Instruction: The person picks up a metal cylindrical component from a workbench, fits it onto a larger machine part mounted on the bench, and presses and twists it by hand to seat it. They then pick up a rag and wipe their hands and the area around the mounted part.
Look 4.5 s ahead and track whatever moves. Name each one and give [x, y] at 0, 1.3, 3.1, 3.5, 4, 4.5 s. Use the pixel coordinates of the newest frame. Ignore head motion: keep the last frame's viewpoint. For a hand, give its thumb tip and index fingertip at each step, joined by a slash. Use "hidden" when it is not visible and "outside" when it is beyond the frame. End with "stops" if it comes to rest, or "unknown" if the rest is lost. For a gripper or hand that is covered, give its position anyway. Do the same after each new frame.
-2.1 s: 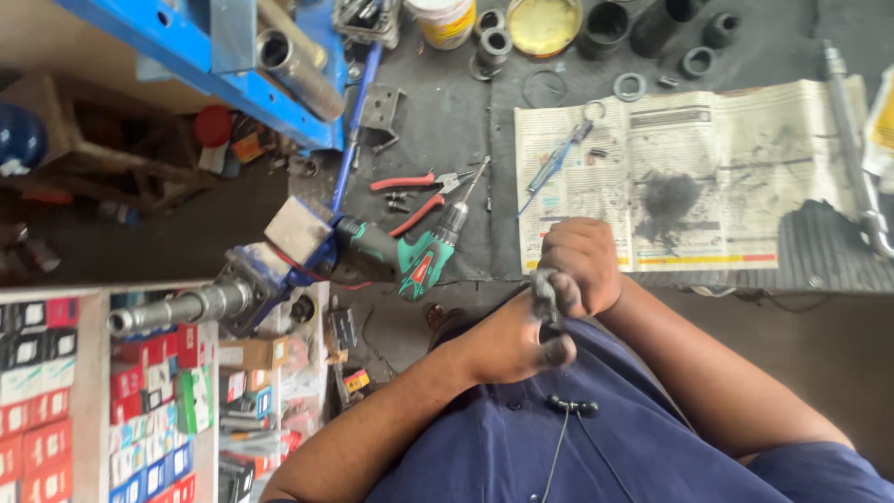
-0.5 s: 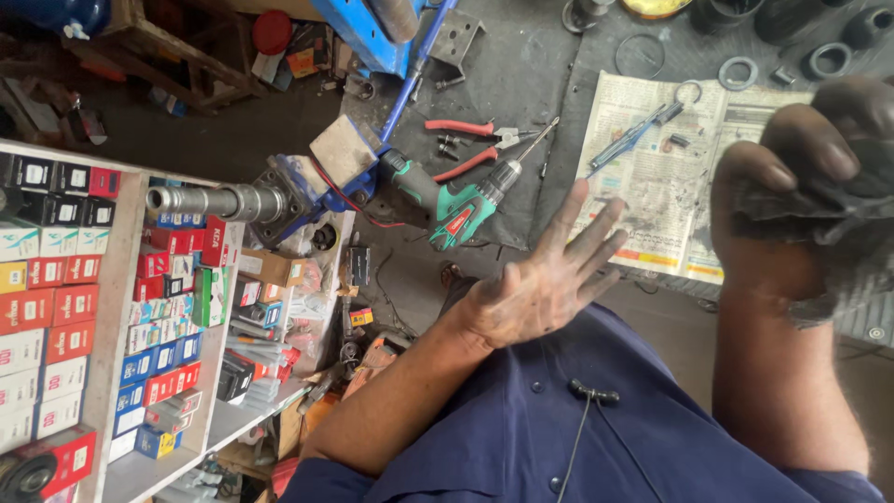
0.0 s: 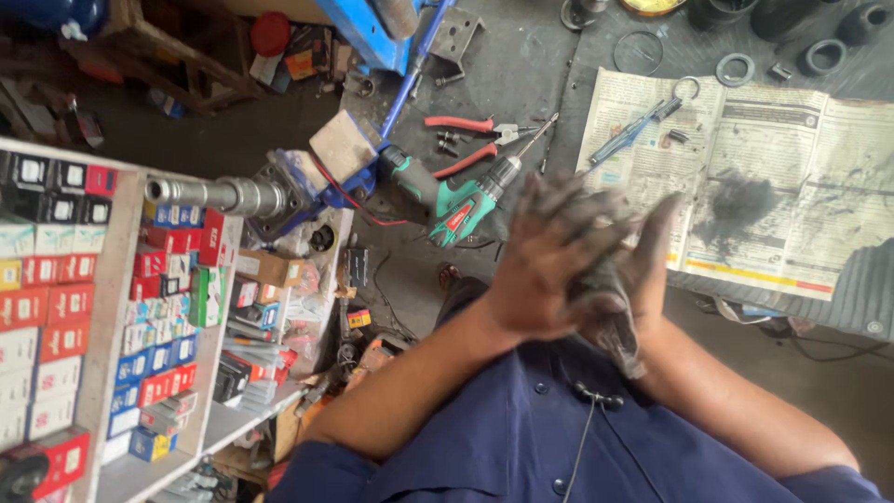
dirty grey rag: [603, 293] [386, 225] [529, 254] [497, 249] [417, 265] [385, 283]
left hand: [625, 304]/[625, 220] [377, 241]/[391, 253] [529, 243]/[526, 227] [503, 243]/[488, 237] [419, 254]/[414, 257] [369, 269]/[400, 255]
right hand: [710, 192]/[572, 185] [427, 224]/[444, 174] [723, 204]/[740, 170] [522, 253]/[524, 234] [462, 234]/[462, 214] [478, 166]/[459, 160]

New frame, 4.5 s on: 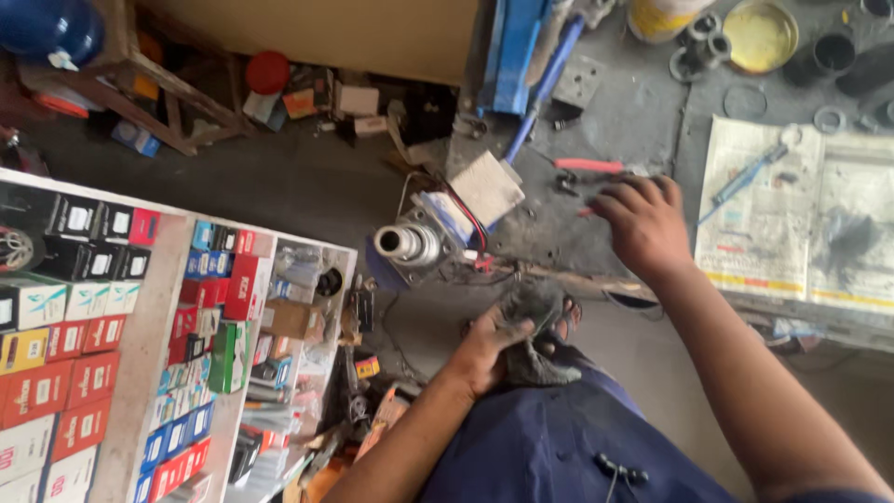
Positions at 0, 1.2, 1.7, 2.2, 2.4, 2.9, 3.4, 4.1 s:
dirty grey rag: [535, 330] [560, 288] [588, 252] [665, 271] [667, 276] [654, 291] [652, 289] [640, 267]
red-handled pliers: [609, 172] outside outside hidden hidden hidden hidden hidden
left hand: [521, 317]/[542, 299] [545, 264]/[545, 260] [573, 242]/[563, 246] [676, 266]/[662, 253] [661, 279]/[646, 268] [648, 293]/[634, 283] [649, 292]/[634, 284] [644, 270]/[633, 266]
right hand: [612, 209]/[594, 203] outside outside outside outside outside outside [705, 309]/[700, 275]

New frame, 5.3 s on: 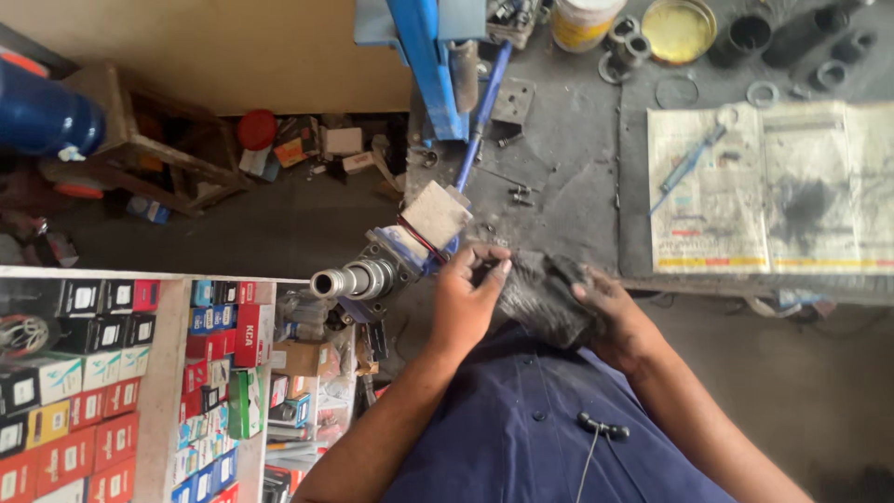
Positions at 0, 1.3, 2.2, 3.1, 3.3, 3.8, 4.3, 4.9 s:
dirty grey rag: [545, 298] [536, 278] [551, 263] [560, 287] [563, 289] [571, 293] [582, 286] [574, 284]
left hand: [505, 265]/[502, 257] [571, 266]/[577, 255] [530, 235]/[557, 227] [557, 248]/[578, 248] [557, 250]/[578, 254] [571, 267]/[580, 263] [576, 263]/[589, 255] [580, 278]/[586, 265]
right hand: [588, 273]/[567, 265] [616, 159]/[613, 148] [605, 177]/[615, 158] [609, 272]/[600, 245] [601, 273]/[592, 252] [602, 259]/[583, 250] [622, 265]/[605, 236] [620, 278]/[614, 259]

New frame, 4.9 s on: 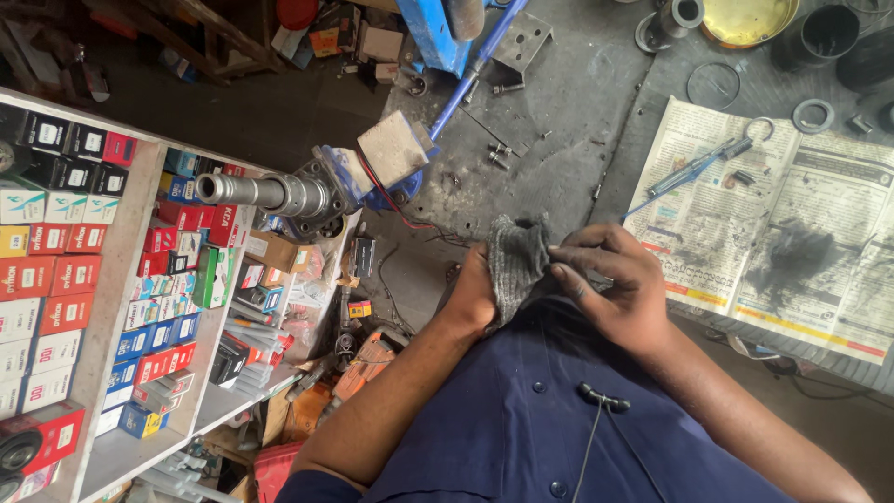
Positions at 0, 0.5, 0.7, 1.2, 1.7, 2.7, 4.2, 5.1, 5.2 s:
dirty grey rag: [518, 263] [527, 267] [522, 267] [526, 265] [524, 265] [359, 281] [348, 296] [215, 245] [199, 239]
small metal pin: hidden hidden hidden [555, 257] [553, 253] [333, 212] hidden hidden hidden
left hand: [527, 259]/[538, 247] [539, 259]/[548, 253] [540, 256]/[546, 253] [547, 263]/[545, 263] [543, 271]/[545, 255] [372, 283]/[367, 261] [355, 298]/[360, 280] [233, 236]/[234, 231] [232, 227]/[219, 210]
right hand: [557, 271]/[556, 250] [560, 270]/[562, 251] [559, 270]/[556, 249] [559, 267]/[556, 248] [557, 265]/[556, 241] [338, 220]/[348, 202] [333, 217]/[334, 199] [333, 212]/[330, 171] [334, 211]/[330, 171]

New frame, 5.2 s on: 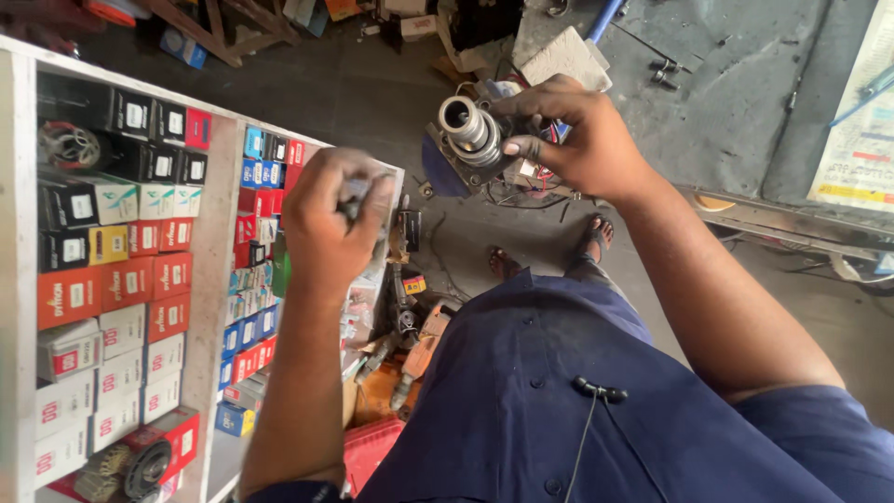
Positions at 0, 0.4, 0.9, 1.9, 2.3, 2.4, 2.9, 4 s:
dirty grey rag: [356, 207] [435, 182] [440, 181] [465, 276] [631, 230] [640, 221] [661, 153] [678, 176]
left hand: [390, 189]/[374, 170] [484, 146]/[489, 87] [477, 146]/[482, 104] [469, 268]/[459, 257] [597, 215]/[621, 214] [606, 201]/[630, 199] [552, 151]/[616, 120] [657, 144]/[690, 131]
right hand: [508, 155]/[502, 107] [502, 154]/[492, 113] [498, 155]/[490, 115] [597, 237]/[596, 206] [627, 216]/[679, 119] [664, 208]/[698, 118] outside outside

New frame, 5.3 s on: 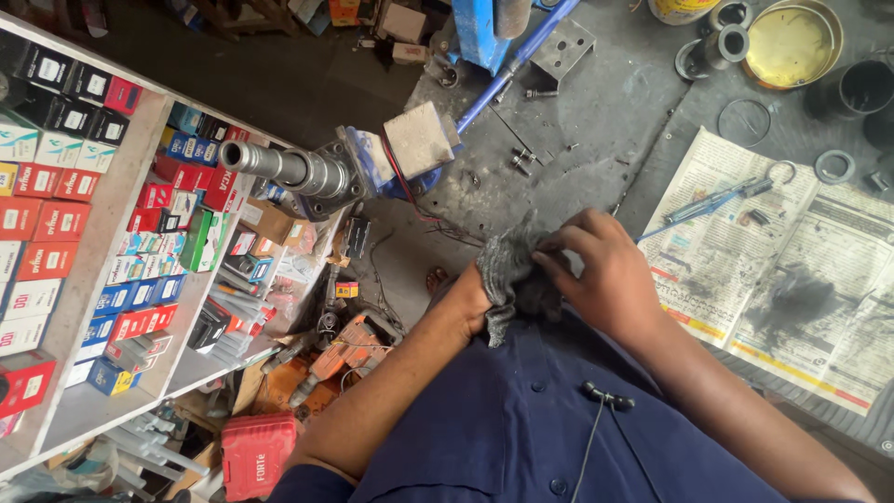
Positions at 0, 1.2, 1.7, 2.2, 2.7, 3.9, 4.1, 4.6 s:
dirty grey rag: [513, 274] [470, 279] [392, 277] [367, 307] [368, 303] [435, 266] [465, 266] [466, 273]
left hand: [533, 255]/[550, 246] [482, 267]/[492, 251] [403, 272]/[418, 257] [375, 304]/[402, 300] [379, 301]/[400, 290] [460, 281]/[463, 266] [493, 277]/[492, 266] [493, 285]/[474, 290]
right hand: [540, 259]/[551, 246] [493, 283]/[492, 259] [402, 287]/[402, 268] [363, 330]/[370, 312] [371, 325]/[378, 305] [464, 289]/[464, 269] [489, 282]/[494, 261] [500, 288]/[495, 265]

